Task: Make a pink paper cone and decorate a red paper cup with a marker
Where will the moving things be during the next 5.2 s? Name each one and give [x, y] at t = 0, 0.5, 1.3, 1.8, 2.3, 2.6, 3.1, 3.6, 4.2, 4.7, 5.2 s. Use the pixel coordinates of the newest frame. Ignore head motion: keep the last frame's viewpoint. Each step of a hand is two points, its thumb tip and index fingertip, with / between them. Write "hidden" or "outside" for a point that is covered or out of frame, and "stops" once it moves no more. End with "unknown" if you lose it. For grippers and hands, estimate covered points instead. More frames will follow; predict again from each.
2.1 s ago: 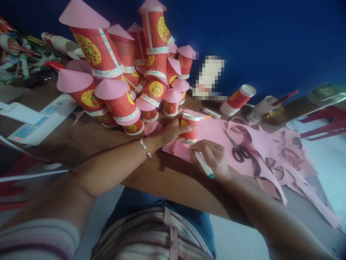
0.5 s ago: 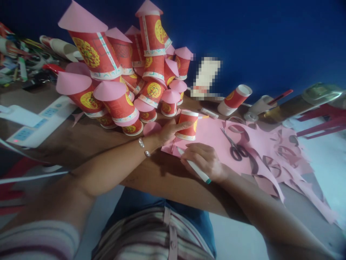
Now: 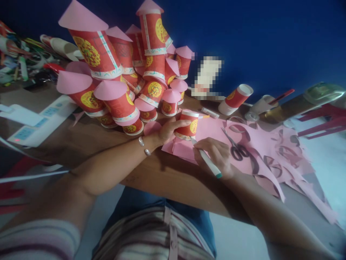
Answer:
white marker with green end: [208, 160] [206, 159] [206, 160] [203, 162] [201, 168] [206, 162] [205, 161] [204, 160] [200, 164] [206, 164] [204, 162]
right hand: [196, 148]/[194, 149] [195, 147]/[192, 148] [195, 147]/[192, 149] [190, 151]/[189, 152] [188, 155]/[187, 158] [195, 149]/[193, 151] [193, 147]/[192, 150] [194, 148]/[191, 151] [188, 153]/[186, 154] [193, 152]/[191, 153] [193, 148]/[191, 151]

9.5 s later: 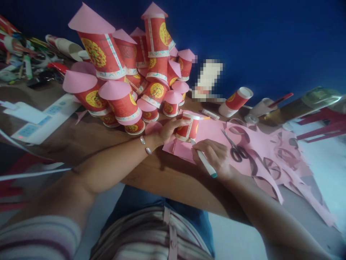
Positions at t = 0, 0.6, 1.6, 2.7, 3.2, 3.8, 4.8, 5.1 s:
white marker with green end: [205, 162] [204, 165] [198, 169] [203, 163] [203, 163] [203, 163] [204, 168] [205, 164]
right hand: [194, 149]/[193, 151] [193, 151]/[191, 154] [185, 159]/[185, 159] [192, 151]/[190, 152] [193, 151]/[191, 152] [193, 151]/[191, 153] [191, 155]/[189, 157] [193, 151]/[192, 153]

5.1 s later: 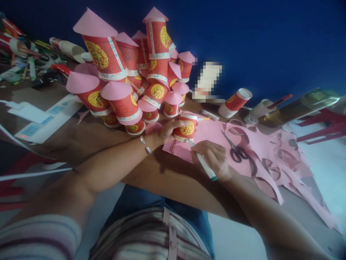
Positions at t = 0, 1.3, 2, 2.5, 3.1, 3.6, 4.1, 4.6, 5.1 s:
white marker with green end: [204, 164] [203, 163] [203, 164] [200, 172] [202, 145] [204, 139] [204, 137] [204, 141] [208, 143]
left hand: [191, 122]/[197, 120] [191, 125]/[197, 121] [190, 124]/[196, 123] [185, 120]/[192, 118] [189, 121]/[192, 118] [191, 121]/[191, 118] [190, 121]/[192, 113] [184, 116]/[189, 115] [186, 118]/[189, 117]
right hand: [193, 151]/[191, 152] [192, 150]/[190, 152] [192, 151]/[190, 153] [188, 158]/[187, 162] [195, 145]/[194, 139] [197, 137]/[198, 133] [199, 135]/[198, 131] [196, 135]/[199, 133] [201, 135]/[197, 130]

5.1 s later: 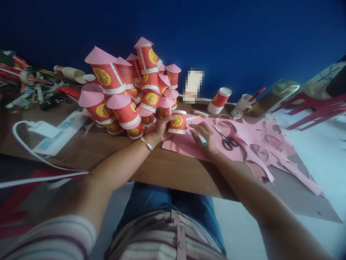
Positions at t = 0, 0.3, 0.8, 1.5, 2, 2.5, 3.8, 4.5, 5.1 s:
white marker with green end: [200, 136] [212, 139] [199, 154] [198, 153] stops
left hand: [178, 117]/[181, 116] [182, 120]/[184, 117] [187, 123]/[186, 120] stops
right hand: [193, 130]/[190, 127] [199, 132]/[200, 132] [189, 144]/[188, 146] [189, 143]/[186, 145] [188, 143]/[186, 144] [188, 143]/[186, 143] [189, 142]/[186, 144] stops

